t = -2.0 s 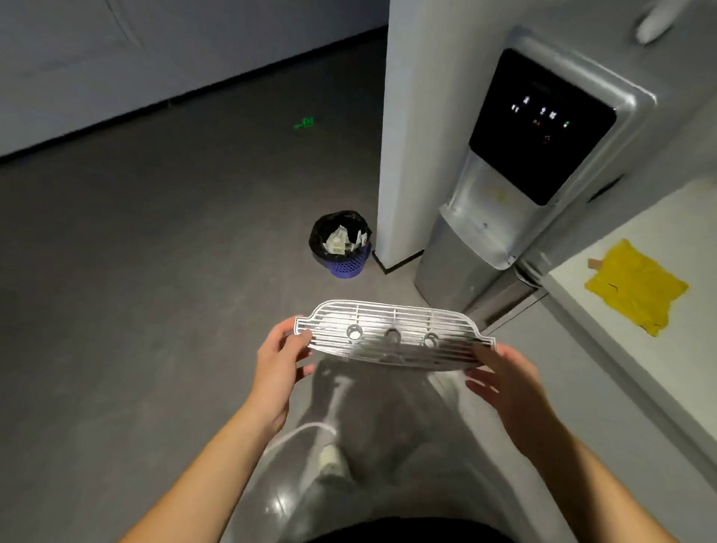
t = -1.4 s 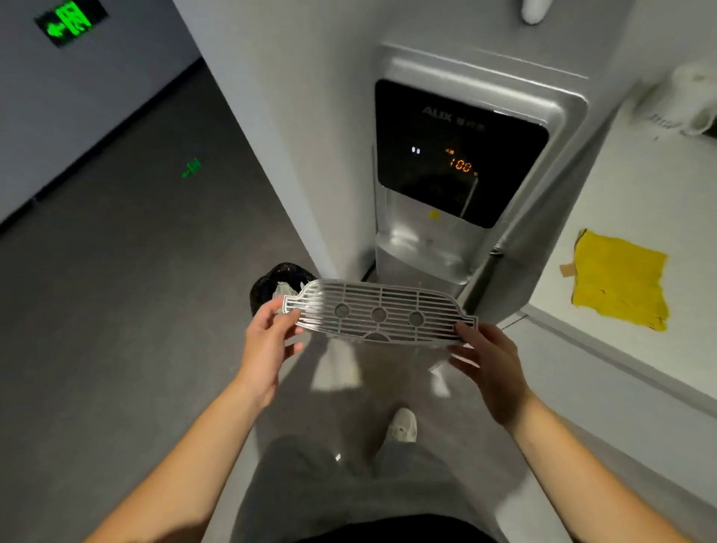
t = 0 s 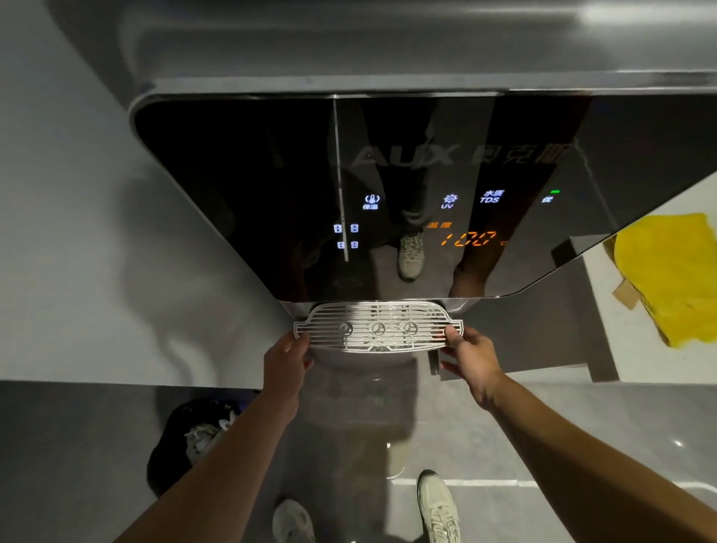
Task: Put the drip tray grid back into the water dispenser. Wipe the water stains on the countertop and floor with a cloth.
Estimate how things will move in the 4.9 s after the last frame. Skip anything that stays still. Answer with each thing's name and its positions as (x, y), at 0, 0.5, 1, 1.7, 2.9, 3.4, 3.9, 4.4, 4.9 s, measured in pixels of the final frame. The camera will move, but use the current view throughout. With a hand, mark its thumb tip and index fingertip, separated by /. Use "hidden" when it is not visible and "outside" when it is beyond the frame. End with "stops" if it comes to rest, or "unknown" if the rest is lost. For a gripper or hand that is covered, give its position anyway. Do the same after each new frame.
yellow cloth: (672, 275) (672, 275) (672, 275) (684, 278) outside outside outside outside outside
left hand: (304, 336)/(313, 331) (304, 331)/(314, 326) (315, 344)/(309, 350) (604, 386)/(607, 364) outside outside outside outside outside
right hand: (449, 329)/(440, 326) (448, 321)/(439, 319) (458, 360)/(466, 352) (664, 306)/(680, 290) outside outside outside outside outside

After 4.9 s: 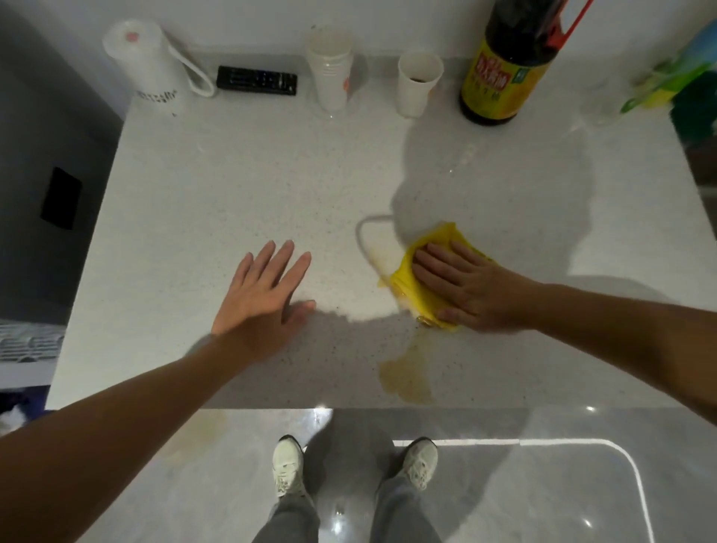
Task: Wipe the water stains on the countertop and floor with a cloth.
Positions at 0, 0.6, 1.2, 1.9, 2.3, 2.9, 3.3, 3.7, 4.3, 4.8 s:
yellow cloth: (435, 274) (399, 341) (381, 324) (374, 266) (319, 275) (362, 345) (357, 210) (416, 298) (398, 170) (348, 349)
left hand: (308, 296)/(301, 252) (309, 298)/(302, 255) (382, 302)/(353, 309) (381, 294)/(389, 254) (340, 308)/(329, 261) (359, 383)/(385, 334) (378, 240)/(372, 196) (418, 339)/(434, 293) (420, 198)/(420, 156) (353, 394)/(365, 337)
right hand: (435, 305)/(419, 260) (350, 347)/(392, 321) (494, 321)/(494, 301) (509, 326)/(522, 287) (510, 326)/(531, 284) (523, 324)/(529, 287) stops

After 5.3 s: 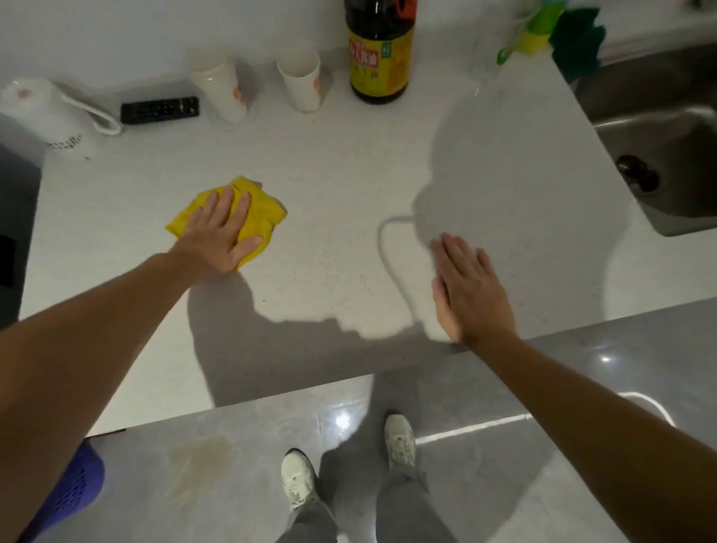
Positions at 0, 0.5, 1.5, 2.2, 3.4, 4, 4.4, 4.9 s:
yellow cloth: (230, 218) (305, 381) outside outside (153, 482) (175, 497) (204, 445) (173, 494)
left hand: (262, 240)/(243, 200) (316, 405)/(319, 372) outside outside (165, 500)/(158, 477) (181, 522)/(184, 493) (207, 466)/(215, 436) (175, 518)/(182, 490)
right hand: (440, 278)/(442, 243) (432, 278)/(433, 255) outside outside (220, 505)/(255, 479) (223, 502)/(252, 479) (224, 502)/(252, 479) (217, 510)/(251, 479)

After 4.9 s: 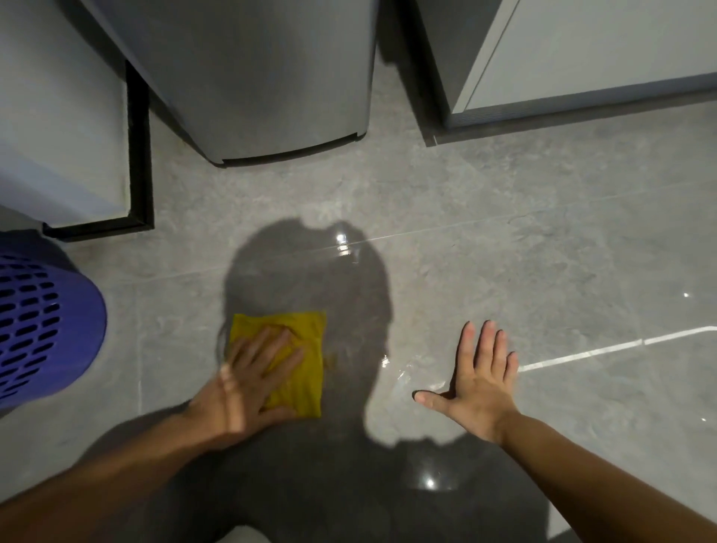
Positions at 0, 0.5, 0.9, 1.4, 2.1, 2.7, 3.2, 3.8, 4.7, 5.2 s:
yellow cloth: (280, 360) (394, 291) (316, 380) (435, 306) (326, 263) (413, 397) (452, 240) (417, 410) hidden hidden
left hand: (296, 410)/(297, 356) (401, 338)/(417, 288) (329, 438)/(336, 375) (440, 359)/(455, 307) (360, 309)/(340, 263) (392, 455)/(428, 402) (461, 294)/(469, 243) (397, 419)/(403, 415) unknown
right hand: (415, 386)/(476, 324) (430, 409)/(475, 323) (488, 457)/(524, 344) (490, 455)/(545, 350) (486, 453)/(549, 353) (488, 450)/(550, 352) (486, 447)/(549, 353) (580, 454)/(586, 406) unknown

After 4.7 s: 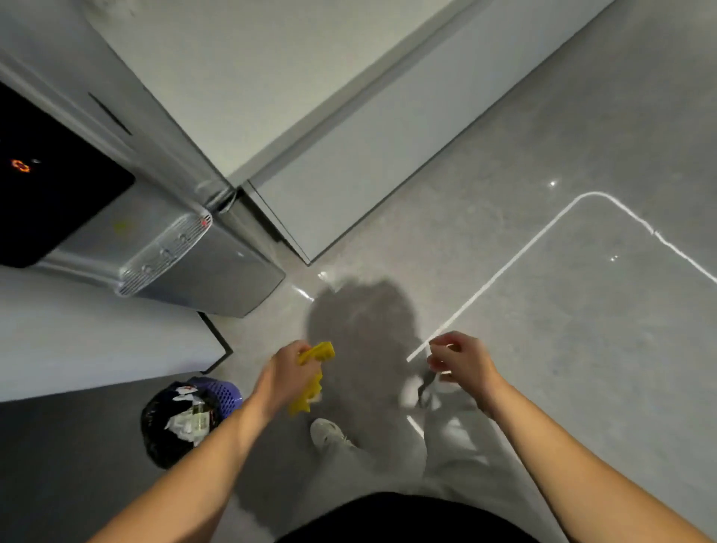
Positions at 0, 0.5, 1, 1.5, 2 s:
yellow cloth: (310, 374) (366, 241) (355, 88) outside outside
left hand: (320, 360)/(317, 362) (365, 231)/(368, 226) (354, 82)/(356, 69) outside outside
right hand: (436, 354)/(431, 353) (514, 188)/(508, 194) (488, 16)/(481, 23) outside outside

